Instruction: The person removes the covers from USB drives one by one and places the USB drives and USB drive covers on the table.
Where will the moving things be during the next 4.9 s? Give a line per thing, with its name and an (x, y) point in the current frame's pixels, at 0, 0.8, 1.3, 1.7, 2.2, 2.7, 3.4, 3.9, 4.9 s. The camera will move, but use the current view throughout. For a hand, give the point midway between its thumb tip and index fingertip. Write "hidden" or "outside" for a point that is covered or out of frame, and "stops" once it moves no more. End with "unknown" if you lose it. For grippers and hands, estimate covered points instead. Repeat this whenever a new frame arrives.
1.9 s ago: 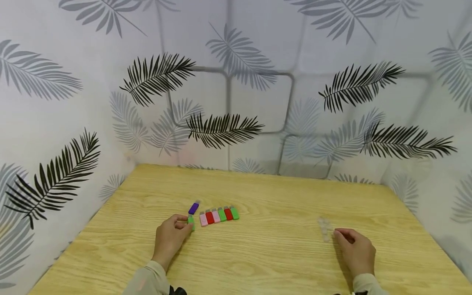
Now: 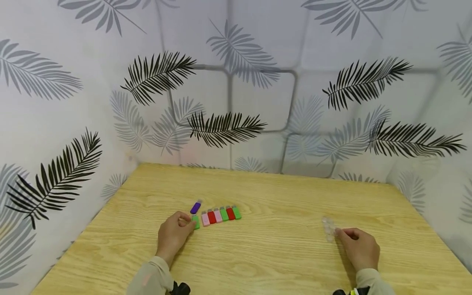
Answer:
purple USB drive: (196, 207) (196, 207) (196, 207) (196, 207) (196, 207) (191, 214) (185, 217) (183, 214) (238, 216)
clear USB drive cover: (200, 201) (200, 201) (200, 201) (200, 201) (200, 201) (195, 208) (190, 211) (188, 208) (246, 212)
left hand: (198, 216) (200, 214) (198, 216) (197, 212) (196, 202) (191, 207) (190, 211) (189, 209) (239, 212)
right hand: (332, 225) (331, 225) (331, 225) (332, 225) (332, 224) (332, 225) (332, 224) (345, 218) (263, 213)

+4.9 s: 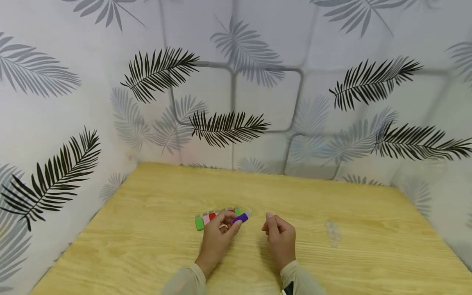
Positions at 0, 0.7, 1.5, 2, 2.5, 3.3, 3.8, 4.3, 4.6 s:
purple USB drive: (240, 219) (251, 222) (252, 226) (252, 229) stops
clear USB drive cover: (249, 214) (258, 221) hidden hidden hidden hidden hidden hidden hidden
left hand: (241, 214) (249, 217) (250, 226) stops
right hand: (266, 216) (257, 218) (255, 220) stops

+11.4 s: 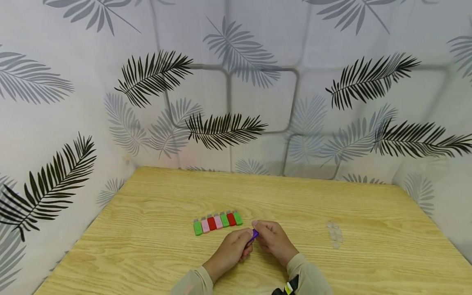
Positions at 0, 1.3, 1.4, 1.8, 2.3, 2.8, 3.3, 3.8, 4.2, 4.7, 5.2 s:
purple USB drive: (254, 235) (254, 234) (254, 234) (253, 231) (249, 233) (222, 233) (185, 222) (184, 223) (185, 224) (189, 227) (189, 229)
clear USB drive cover: hidden (258, 229) (258, 228) (259, 222) (265, 218) hidden hidden hidden hidden hidden (349, 241)
left hand: (251, 232) (253, 229) (254, 229) (253, 227) (251, 224) (224, 222) (192, 211) (193, 215) (192, 216) (195, 219) (195, 220)
right hand: (256, 223) (259, 222) (260, 221) (261, 219) (266, 210) (272, 206) (288, 220) (331, 230) (350, 229) (346, 227) (341, 229)

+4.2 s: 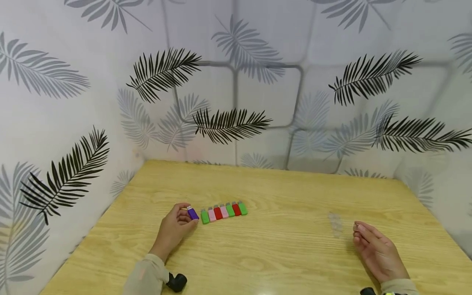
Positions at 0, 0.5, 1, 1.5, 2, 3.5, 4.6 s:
right hand: (349, 219) (346, 218) (341, 221) (337, 224) stops

